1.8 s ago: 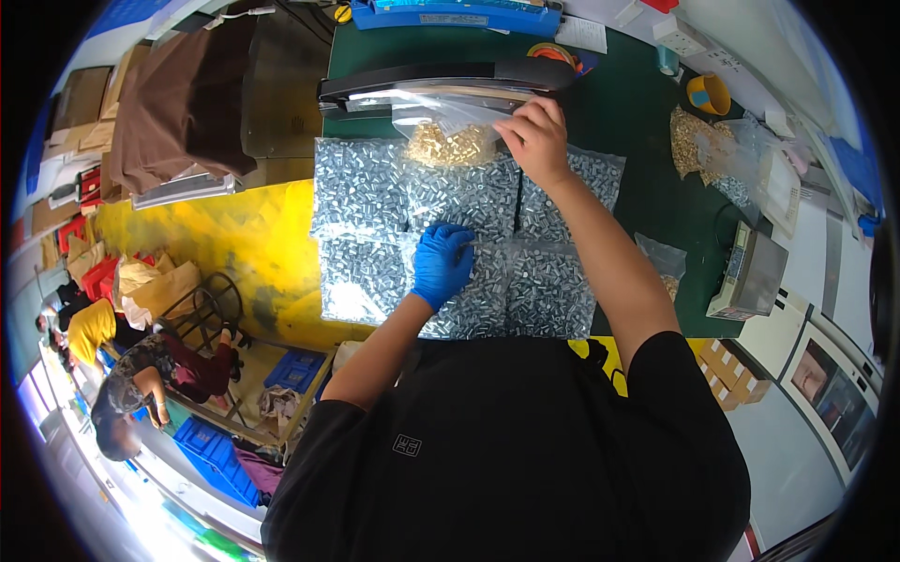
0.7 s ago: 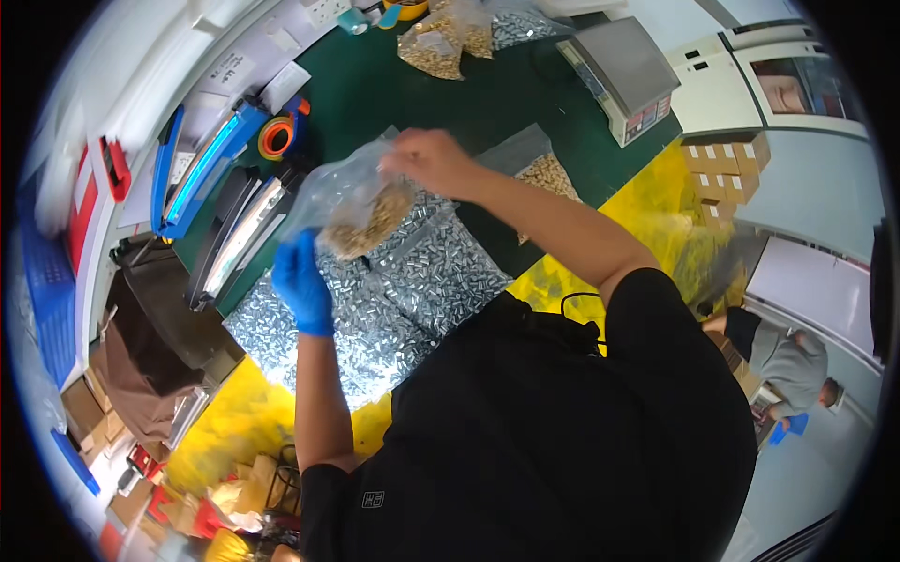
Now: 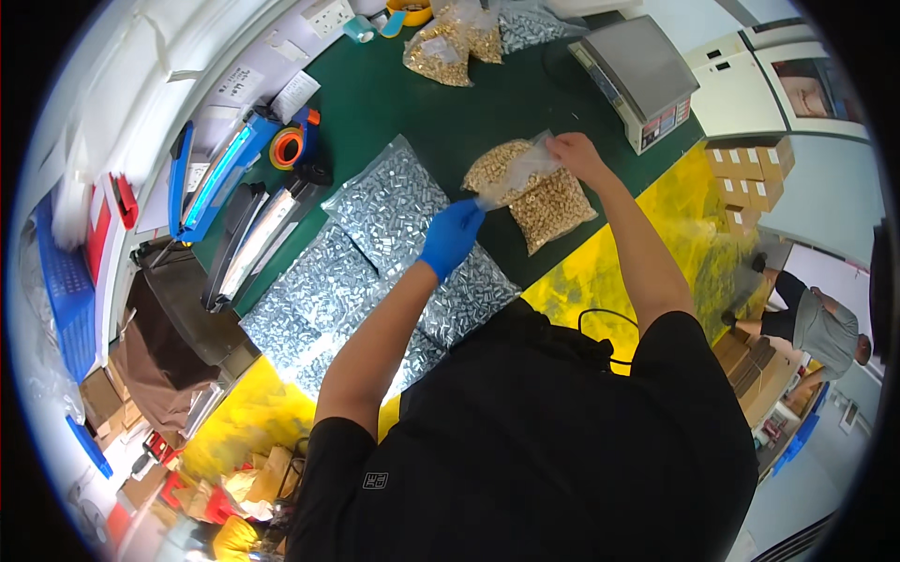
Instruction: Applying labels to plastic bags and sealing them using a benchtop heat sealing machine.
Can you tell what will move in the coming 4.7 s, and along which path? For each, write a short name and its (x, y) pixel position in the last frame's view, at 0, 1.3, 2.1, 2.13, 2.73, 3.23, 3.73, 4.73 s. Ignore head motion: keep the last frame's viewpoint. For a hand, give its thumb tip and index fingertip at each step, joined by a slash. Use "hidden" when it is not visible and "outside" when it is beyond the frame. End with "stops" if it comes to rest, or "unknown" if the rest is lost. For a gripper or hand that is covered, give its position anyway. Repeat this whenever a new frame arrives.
clear bag of brass parts: (509, 169) (414, 213) stops
clear bag of brass parts: (437, 53) (347, 244) (275, 256) (275, 255) (293, 247) (288, 248) (324, 272) (324, 267)
left hand: (480, 211)/(477, 210) (346, 323)/(347, 312) (263, 290)/(251, 280) (262, 285)/(248, 275) (255, 274)/(254, 268) (256, 272)/(260, 269) (274, 294)/(285, 295) (275, 283)/(285, 278)
right hand: (549, 138)/(551, 148) (336, 227)/(366, 215) (294, 250)/(298, 241) (294, 251)/(295, 243) (297, 215)/(299, 218) (286, 209)/(298, 217) (315, 222)/(329, 225) (314, 218)/(325, 222)

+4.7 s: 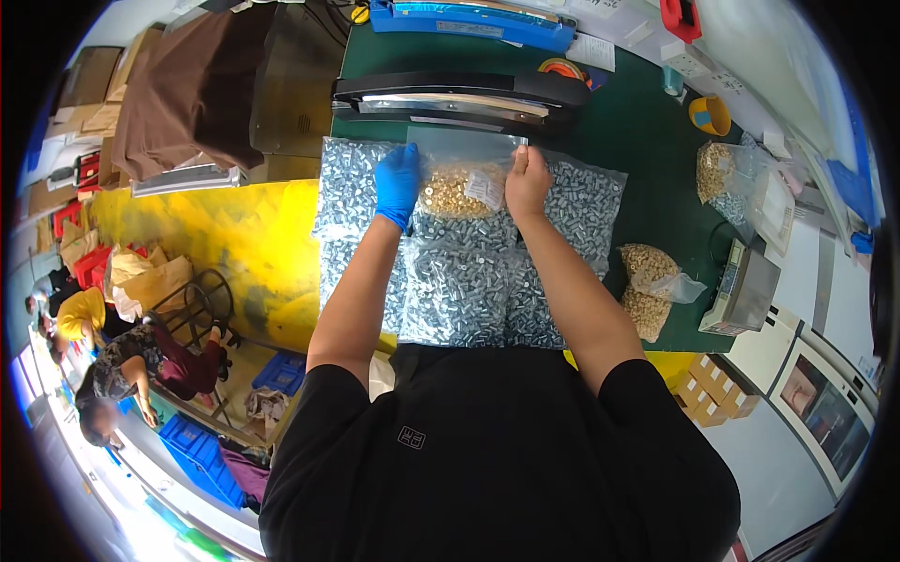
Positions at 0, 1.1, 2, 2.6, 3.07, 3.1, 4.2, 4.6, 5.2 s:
clear bag of brass parts: (461, 178) (466, 154) stops
black heat sealer arm: (464, 80) (464, 80) (464, 80) (464, 80) (464, 80) (464, 80) (464, 88) (458, 93) (454, 98)
left hand: (413, 144)/(421, 150) (422, 97)/(422, 105) (421, 94)/(422, 112) (408, 85)/(408, 104) (406, 86)/(401, 104) (406, 85)/(400, 104) (492, 72)/(457, 84) (478, 73)/(464, 73) (478, 74)/(462, 76)
right hand: (521, 146)/(516, 155) (525, 105)/(528, 101) (524, 103)/(531, 98) (517, 111)/(523, 101) (514, 112)/(520, 102) (514, 112)/(520, 102) (516, 110)/(531, 89) (530, 124)/(532, 86) (558, 159)/(557, 148)

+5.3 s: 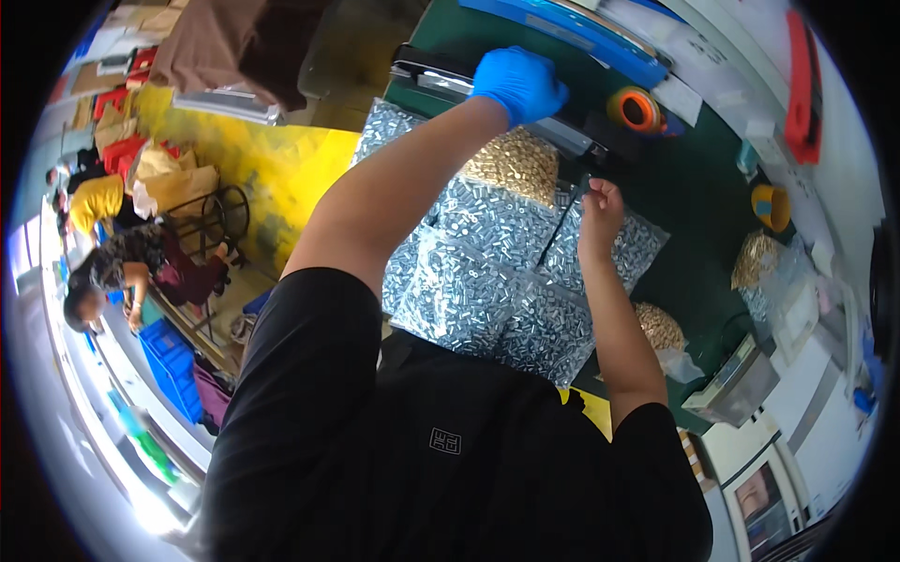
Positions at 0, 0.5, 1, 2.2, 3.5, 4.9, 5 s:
black heat sealer arm: (517, 101) (520, 97) (526, 93) (543, 77) stops
left hand: (557, 81)/(539, 79) (561, 83)/(541, 82) (563, 80)/(544, 77) (467, 206)/(472, 202) (471, 110)/(467, 93) (466, 107)/(459, 103) (466, 107)/(457, 101)
right hand: (590, 193)/(594, 180) (568, 181)/(581, 161) (569, 196)/(582, 177) (561, 216)/(562, 203) (597, 159)/(606, 142) (600, 172)/(595, 167) (601, 168)/(596, 163)

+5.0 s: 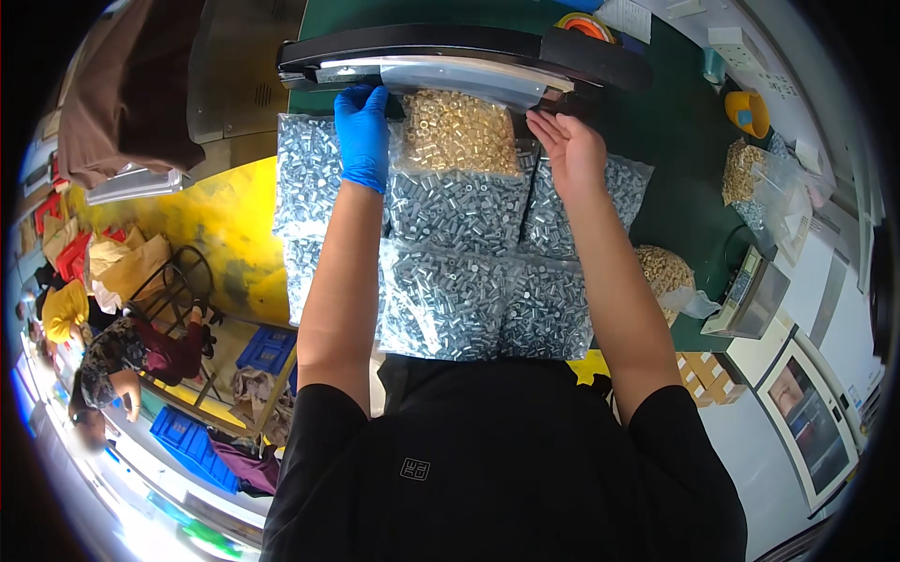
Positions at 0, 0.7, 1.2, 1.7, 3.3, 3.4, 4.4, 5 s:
clear bag of brass parts: (460, 121) (462, 110) (461, 109) (461, 108) (456, 103) stops
left hand: (383, 88)/(372, 85) (406, 82)/(404, 73) (401, 69)/(403, 72) (400, 57)/(405, 59) (400, 66)/(406, 60) (401, 65)/(407, 60) (390, 38)/(399, 54) (386, 43)/(384, 50)
right hand: (560, 113)/(552, 108) (536, 97)/(532, 94) (512, 83)/(516, 90) (531, 63)/(525, 64) (544, 66)/(534, 74) (545, 66)/(534, 74) (537, 48)/(547, 46) (530, 65)/(537, 49)

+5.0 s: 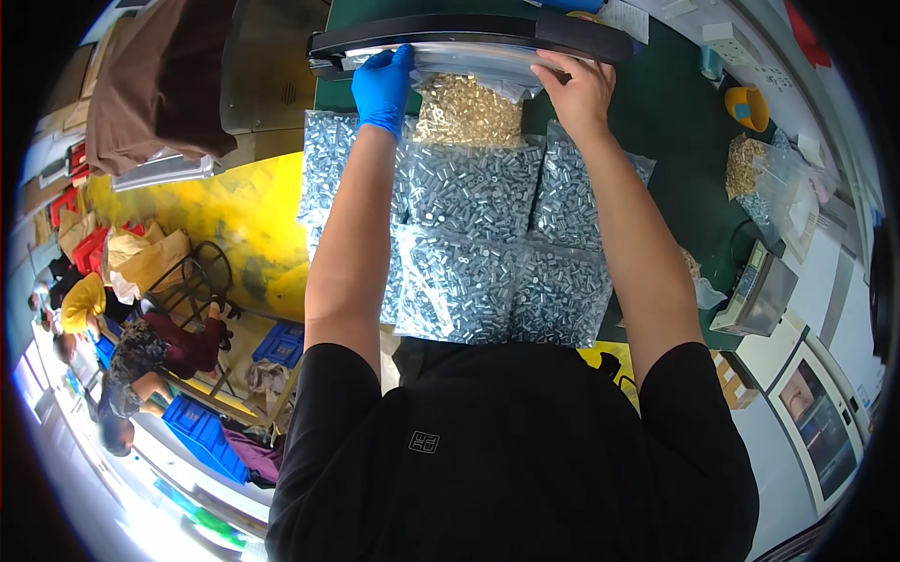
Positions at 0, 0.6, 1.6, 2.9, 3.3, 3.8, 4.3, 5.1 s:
black heat sealer arm: (475, 25) (479, 31) (472, 44) (474, 40) (479, 24) stops
left hand: (409, 48)/(407, 54) (520, 25)/(474, 34) (491, 17)/(467, 17) (496, 12)/(468, 14) (388, 53)/(383, 42) (384, 143)/(368, 114) (388, 144)/(369, 113) unknown
right hand: (538, 68)/(545, 54) (536, 69)/(546, 57) (519, 168)/(513, 161) (495, 250)/(491, 248) (561, 249)/(558, 243) (532, 240)/(528, 233) (522, 195)/(518, 189) (572, 66)/(587, 51)

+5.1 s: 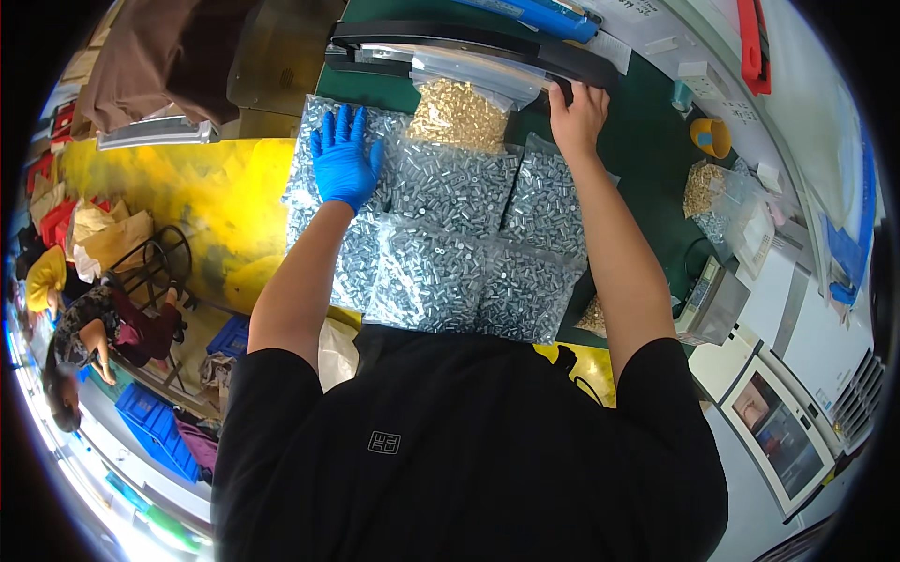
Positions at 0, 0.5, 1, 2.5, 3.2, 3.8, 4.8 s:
clear bag of brass parts: (463, 107) (460, 107) (460, 109) (462, 117) (675, 242) (662, 273) (662, 273)
clear bag of brass parts: (706, 190) (706, 190) (706, 190) (706, 190) (706, 190) (706, 190) (680, 234)
right hand: (554, 86)/(569, 74) (540, 74)/(547, 70) (532, 83)/(536, 79) (503, 116)/(506, 119) (680, 272)/(681, 268) (713, 235)/(715, 236) (717, 247)/(715, 238)

